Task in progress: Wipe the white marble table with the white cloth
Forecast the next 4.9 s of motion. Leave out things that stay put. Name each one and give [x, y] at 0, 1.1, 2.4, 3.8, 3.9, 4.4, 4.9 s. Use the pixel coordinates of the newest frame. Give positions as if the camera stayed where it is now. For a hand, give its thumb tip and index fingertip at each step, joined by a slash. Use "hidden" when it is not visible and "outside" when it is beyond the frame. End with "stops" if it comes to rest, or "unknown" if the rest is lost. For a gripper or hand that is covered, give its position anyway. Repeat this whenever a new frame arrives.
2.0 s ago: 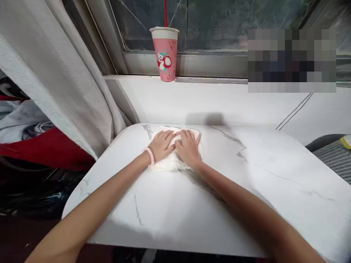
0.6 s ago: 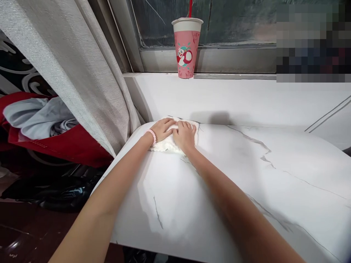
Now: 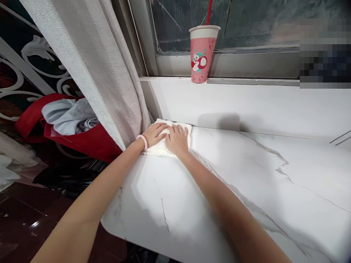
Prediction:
white cloth: [167, 139] [191, 202] [227, 176] [249, 144] [253, 144] [276, 156] [343, 245]
left hand: [166, 134]/[169, 128] [193, 187]/[196, 171] [229, 165]/[226, 155] [251, 135]/[250, 131] [255, 135]/[254, 131] [280, 149]/[273, 140] outside/[326, 197]
right hand: [168, 134]/[167, 129] [197, 203]/[189, 177] [234, 173]/[226, 155] [255, 140]/[248, 131] [259, 139]/[252, 130] [282, 154]/[273, 141] outside/[345, 210]

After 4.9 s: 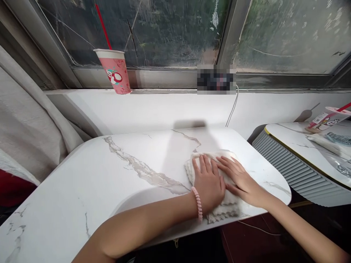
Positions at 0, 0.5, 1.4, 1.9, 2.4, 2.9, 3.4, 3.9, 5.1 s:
white cloth: [217, 184] [243, 179] [217, 138] [234, 151] [227, 174] [206, 172] [185, 140] [183, 144] [162, 151]
left hand: [223, 175]/[213, 159] [245, 172]/[234, 157] [220, 131]/[215, 127] [235, 146]/[228, 138] [231, 170]/[223, 155] [211, 165]/[206, 153] [185, 133]/[185, 129] [182, 139]/[182, 133] [159, 141]/[161, 136]
right hand: [223, 182]/[215, 163] [245, 176]/[236, 162] [221, 132]/[216, 127] [238, 148]/[232, 138] [233, 174]/[225, 157] [212, 167]/[206, 154] [188, 134]/[185, 128] [185, 139]/[182, 132] [162, 146]/[161, 138]

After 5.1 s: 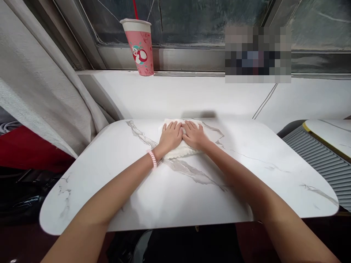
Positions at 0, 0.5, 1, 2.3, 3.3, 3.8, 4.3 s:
white cloth: [182, 140] [181, 127] [181, 130] [189, 189] [180, 162] [172, 128] [163, 158]
left hand: [181, 129]/[181, 125] [180, 118]/[182, 116] [178, 122]/[181, 119] [187, 175]/[189, 160] [178, 153]/[182, 143] [170, 120]/[172, 117] [160, 148]/[164, 139]
right hand: [183, 134]/[181, 126] [183, 121]/[180, 117] [182, 124]/[180, 119] [191, 179]/[187, 163] [180, 157]/[181, 144] [173, 122]/[172, 117] [163, 152]/[165, 140]

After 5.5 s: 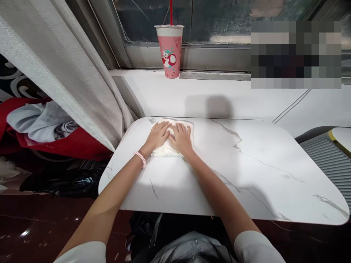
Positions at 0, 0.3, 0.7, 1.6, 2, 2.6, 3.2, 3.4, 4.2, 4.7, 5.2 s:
white cloth: [171, 139] [170, 129] [149, 129] [147, 198] [189, 193] [185, 134] [203, 143] [206, 169] [236, 191] [217, 135] [238, 136]
left hand: [168, 130]/[172, 125] [168, 122]/[172, 118] [147, 122]/[151, 118] [146, 187]/[150, 169] [189, 182]/[190, 165] [184, 127]/[185, 121] [204, 136]/[203, 128] [205, 160]/[203, 149] [235, 180]/[233, 164] [216, 128]/[216, 121] [241, 130]/[238, 123]
right hand: [171, 134]/[170, 128] [171, 125]/[171, 120] [150, 125]/[150, 119] [151, 196]/[147, 179] [193, 186]/[189, 169] [187, 130]/[184, 124] [208, 139]/[204, 130] [210, 165]/[204, 152] [241, 179]/[234, 167] [220, 128]/[216, 123] [243, 129]/[238, 123]

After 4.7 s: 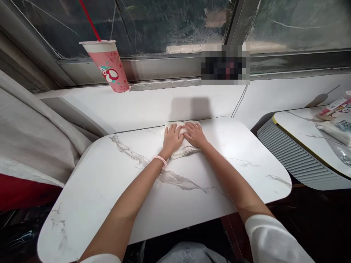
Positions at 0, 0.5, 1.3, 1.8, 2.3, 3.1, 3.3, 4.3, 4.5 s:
white cloth: [184, 140] [203, 137] [240, 187] [233, 161] [220, 132] [249, 150] [254, 161] [224, 152] [215, 138]
left hand: [181, 133]/[181, 127] [203, 131]/[201, 124] [244, 185]/[235, 165] [236, 156]/[229, 143] [222, 126]/[218, 120] [254, 147]/[247, 136] [259, 159]/[251, 145] [227, 148]/[222, 137] [217, 133]/[213, 125]
right hand: [184, 132]/[181, 128] [205, 129]/[201, 125] [243, 181]/[234, 167] [236, 152]/[229, 145] [223, 124]/[219, 121] [254, 143]/[248, 137] [258, 154]/[252, 146] [227, 143]/[222, 138] [218, 129]/[214, 125]

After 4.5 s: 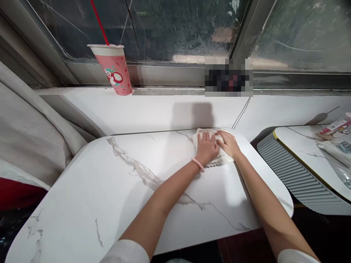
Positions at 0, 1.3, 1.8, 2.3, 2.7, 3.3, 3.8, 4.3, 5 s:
white cloth: [214, 148] [183, 220] [168, 177] [166, 145] [163, 141] [150, 193] [125, 218] [131, 159] [106, 151]
left hand: [216, 143]/[213, 135] [181, 211]/[183, 190] [167, 165]/[169, 157] [162, 136]/[165, 131] [160, 132]/[163, 129] [147, 185]/[150, 169] [122, 204]/[129, 184] [127, 150]/[132, 142] [103, 144]/[109, 137]
right hand: [218, 139]/[214, 135] [185, 207]/[181, 186] [171, 167]/[170, 157] [168, 138]/[167, 133] [166, 134]/[165, 130] [152, 185]/[153, 170] [124, 209]/[128, 187] [132, 151]/[132, 145] [106, 145]/[110, 139]

